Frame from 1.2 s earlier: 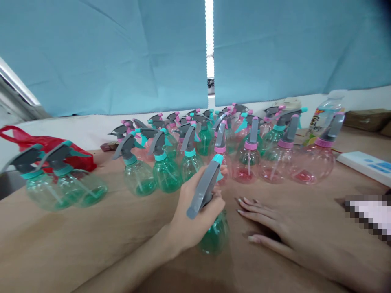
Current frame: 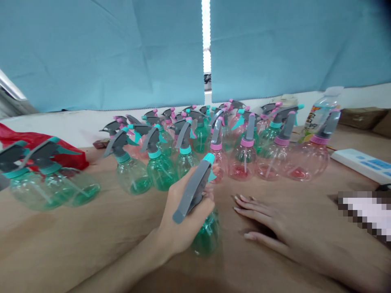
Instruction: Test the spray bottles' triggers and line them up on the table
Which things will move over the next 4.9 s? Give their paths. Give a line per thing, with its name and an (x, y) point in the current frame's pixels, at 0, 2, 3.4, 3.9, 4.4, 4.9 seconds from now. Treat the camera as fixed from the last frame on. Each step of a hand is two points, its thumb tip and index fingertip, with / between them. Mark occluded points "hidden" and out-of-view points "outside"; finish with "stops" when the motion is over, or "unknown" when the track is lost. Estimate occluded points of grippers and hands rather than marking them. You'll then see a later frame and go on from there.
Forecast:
left hand: (208, 196)/(210, 194) (208, 194)/(206, 194) (210, 197)/(221, 168) (210, 196)/(220, 169) (213, 194)/(222, 175) (211, 195)/(218, 185)

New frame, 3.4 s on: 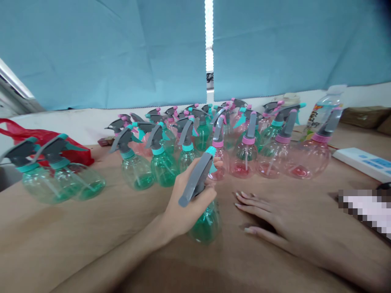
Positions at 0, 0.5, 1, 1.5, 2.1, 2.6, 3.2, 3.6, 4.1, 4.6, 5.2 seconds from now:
left hand: (211, 191)/(222, 164) (211, 190)/(221, 164) (214, 188)/(222, 170) (212, 189)/(219, 180) (212, 186)/(213, 177) (212, 186)/(219, 170) (212, 185)/(214, 175) (211, 184)/(215, 177) (212, 186)/(216, 182) (210, 185)/(214, 173) (210, 189)/(218, 170)
right hand: (249, 229)/(238, 204) (248, 230)/(238, 205) (248, 230)/(237, 205) (249, 231)/(238, 205) (248, 230)/(237, 205) (248, 230)/(237, 205) (248, 230)/(237, 205) (248, 230)/(236, 204) (249, 229)/(238, 205) (249, 229)/(238, 205) (239, 232)/(229, 203)

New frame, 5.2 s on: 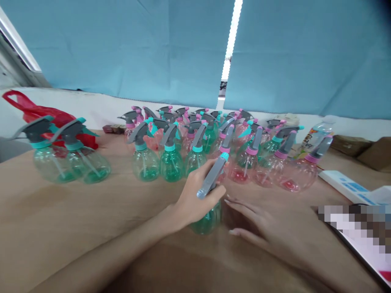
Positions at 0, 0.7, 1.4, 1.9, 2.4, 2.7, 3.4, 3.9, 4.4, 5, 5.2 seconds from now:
green spray bottle with grey trigger head: (206, 202) (132, 209) (111, 175) (115, 168) (119, 164) (117, 163) (117, 157) stops
green spray bottle with grey trigger head: (145, 157) (145, 157) (145, 157) (145, 157) (144, 161) (143, 162) (136, 181) (157, 228) (193, 233) (212, 213) (213, 214)
left hand: (218, 188)/(227, 173) (135, 190)/(133, 168) (107, 168)/(106, 162) (112, 161)/(114, 156) (116, 156)/(118, 151) (115, 155)/(114, 145) (112, 190)/(113, 173) (171, 201)/(167, 174) (203, 207)/(212, 188) (226, 190)/(229, 182) (226, 191)/(225, 190)
right hand: (234, 229)/(227, 203) (111, 243)/(129, 199) (135, 184)/(144, 173) (130, 171)/(147, 152) (135, 164)/(148, 151) (133, 166)/(146, 152) (128, 188)/(140, 170) (147, 249)/(159, 212) (197, 264)/(201, 218) (234, 234)/(226, 202) (234, 234)/(227, 201)

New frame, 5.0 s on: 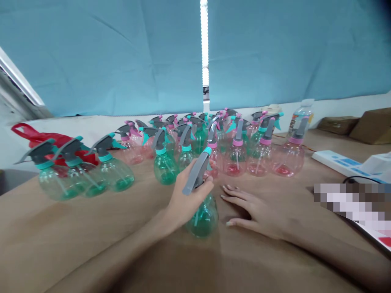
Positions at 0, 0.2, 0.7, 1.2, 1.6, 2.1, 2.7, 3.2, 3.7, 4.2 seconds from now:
green spray bottle with grey trigger head: (200, 203) (201, 202) (201, 199) (198, 199) (193, 192) stops
left hand: (211, 178)/(213, 172) (210, 180)/(209, 178) (208, 179)/(215, 166) (206, 182)/(215, 166) (203, 177)/(210, 166) (202, 175)/(208, 167) (200, 174)/(201, 172) (198, 175)/(198, 174) (200, 175)/(197, 174) (199, 177)/(200, 173)
right hand: (231, 225)/(222, 196) (231, 224)/(222, 195) (234, 221)/(225, 196) (235, 221)/(226, 197) stops

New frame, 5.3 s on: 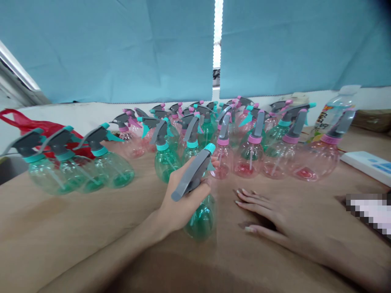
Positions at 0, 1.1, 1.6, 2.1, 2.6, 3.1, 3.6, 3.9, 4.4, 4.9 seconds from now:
left hand: (207, 184)/(211, 177) (206, 184)/(210, 181) (205, 184)/(206, 179) (206, 185)/(214, 163) (209, 187)/(219, 163) (209, 185)/(218, 160) (210, 184)/(218, 161) (210, 184)/(219, 162) (208, 186)/(212, 180) (207, 184)/(215, 168)

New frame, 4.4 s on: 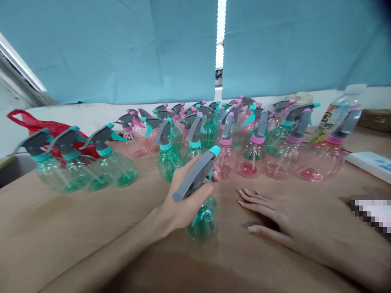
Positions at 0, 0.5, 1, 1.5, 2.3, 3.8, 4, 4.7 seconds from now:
left hand: (212, 185)/(216, 179) (210, 183)/(219, 167) (213, 182)/(218, 165) (212, 182)/(219, 164) (212, 182)/(216, 173) (213, 183)/(220, 152) (213, 183)/(222, 154) (213, 182)/(218, 180)

